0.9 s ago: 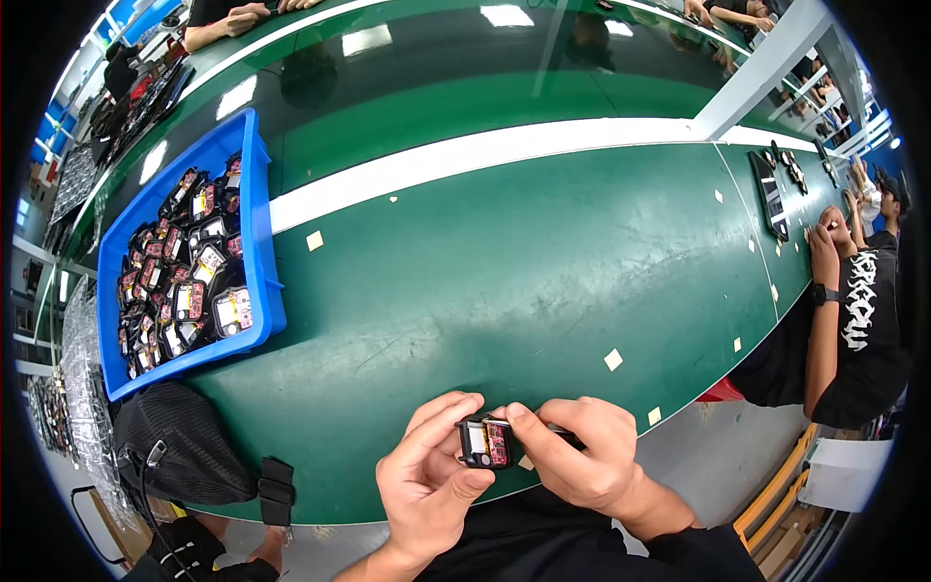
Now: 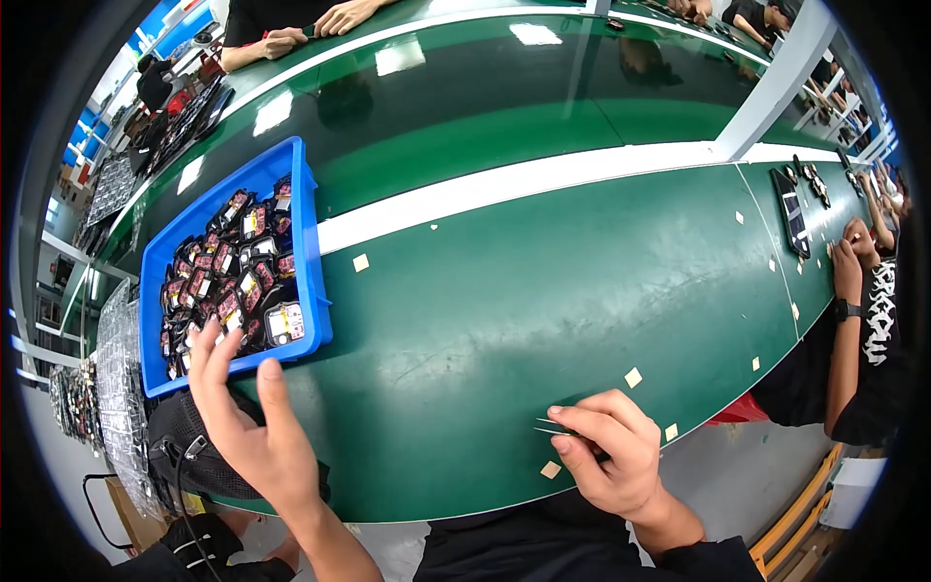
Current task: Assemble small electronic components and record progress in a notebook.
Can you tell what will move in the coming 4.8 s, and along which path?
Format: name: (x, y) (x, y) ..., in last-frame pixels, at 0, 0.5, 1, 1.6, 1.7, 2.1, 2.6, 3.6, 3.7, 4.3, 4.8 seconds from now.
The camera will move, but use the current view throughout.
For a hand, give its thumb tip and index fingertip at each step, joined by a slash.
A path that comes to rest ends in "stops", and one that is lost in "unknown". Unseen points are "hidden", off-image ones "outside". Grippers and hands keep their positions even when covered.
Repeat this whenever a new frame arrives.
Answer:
metal tweezers: (564, 431) (511, 446) (492, 448) (469, 451) (465, 448) (463, 447) (470, 451) (534, 434) (614, 404) (667, 346) (585, 472)
small black electronic module with pink circuit board: hidden hidden hidden hidden hidden hidden hidden (754, 307) (754, 307) (664, 322) (515, 444)
left hand: (266, 365)/(237, 335) (496, 464)/(487, 429) (478, 467)/(465, 450) (432, 446)/(435, 439) (433, 446)/(434, 439) (428, 443)/(435, 435) (447, 453)/(441, 434) (499, 461)/(489, 437) (500, 464)/(490, 440) (518, 465)/(511, 443) (513, 479)/(494, 419)
right hand: (558, 435)/(555, 412) (508, 457)/(505, 416) (499, 469)/(494, 425) (496, 471)/(486, 441) (497, 474)/(488, 445) (494, 469)/(488, 440) (495, 471)/(493, 439) (547, 445)/(544, 415) (599, 405)/(612, 373) (653, 348)/(669, 341) (531, 466)/(551, 431)

